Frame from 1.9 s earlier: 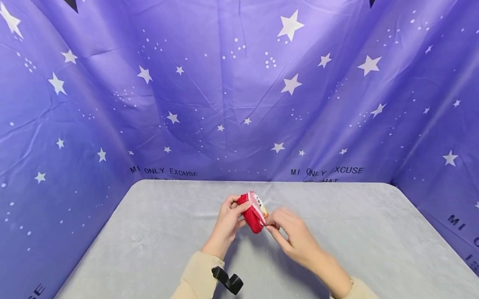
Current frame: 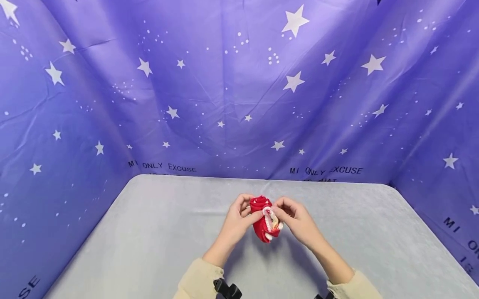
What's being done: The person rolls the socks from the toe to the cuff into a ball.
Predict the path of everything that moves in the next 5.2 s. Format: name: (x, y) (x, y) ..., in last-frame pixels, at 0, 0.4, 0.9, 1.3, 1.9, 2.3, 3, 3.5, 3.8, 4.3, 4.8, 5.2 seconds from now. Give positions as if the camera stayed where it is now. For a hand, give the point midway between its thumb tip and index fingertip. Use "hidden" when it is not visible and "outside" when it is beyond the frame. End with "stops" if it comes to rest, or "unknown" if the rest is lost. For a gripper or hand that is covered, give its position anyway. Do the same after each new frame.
red, pink and white sock bundle: (265, 218) (265, 219) (263, 220) (268, 227) (268, 229) (260, 223) (251, 215) (250, 209) (251, 211) (247, 204) (250, 202) (252, 198)
left hand: (263, 207) (263, 207) (266, 210) (273, 221) (273, 223) (264, 215) (247, 205) (244, 198) (246, 199) (242, 194) (248, 191) (256, 196)
right hand: (275, 211) (277, 213) (278, 207) (281, 203) (273, 212) (279, 214) (281, 224) (273, 224) (266, 216) (262, 226) (264, 208) (266, 204)

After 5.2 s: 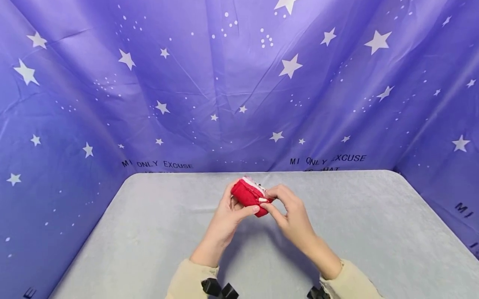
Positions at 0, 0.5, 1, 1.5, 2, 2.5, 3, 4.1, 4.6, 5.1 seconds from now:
red, pink and white sock bundle: (250, 196) (247, 199) (248, 202) (246, 203) (240, 200) (245, 205) (242, 202) (258, 238) (257, 246) (260, 240)
left hand: (254, 194) (251, 194) (251, 198) (251, 199) (247, 199) (250, 205) (241, 200) (266, 238) (264, 248) (266, 241)
right hand: (265, 202) (267, 204) (264, 212) (262, 215) (263, 213) (268, 215) (274, 211) (271, 229) (275, 237) (275, 232)

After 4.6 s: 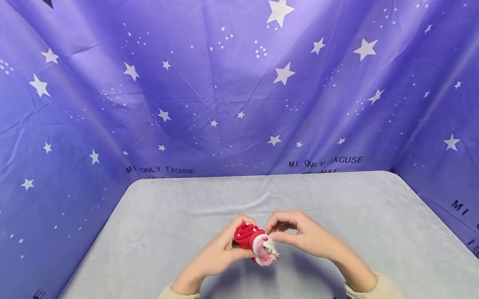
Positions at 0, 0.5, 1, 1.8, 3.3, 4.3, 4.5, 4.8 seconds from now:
red, pink and white sock bundle: (255, 243) (258, 237) (259, 232) (261, 217) (246, 199) (257, 207) (255, 207) (260, 209)
left hand: (263, 245) (264, 239) (266, 235) (267, 216) (251, 192) (263, 204) (259, 204) (263, 206)
right hand: (272, 234) (272, 230) (276, 225) (278, 211) (272, 211) (273, 201) (272, 209) (273, 206)

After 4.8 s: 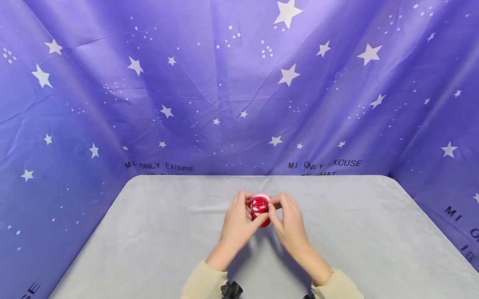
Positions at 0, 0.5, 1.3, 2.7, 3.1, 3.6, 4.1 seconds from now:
red, pink and white sock bundle: (260, 208) (254, 207) (259, 208) (254, 197) (247, 193) (251, 195) (252, 200)
left hand: (264, 206) (258, 202) (261, 201) (254, 197) (248, 190) (251, 193) (249, 195)
right hand: (274, 206) (271, 211) (273, 201) (270, 202) (265, 214) (266, 212) (269, 217)

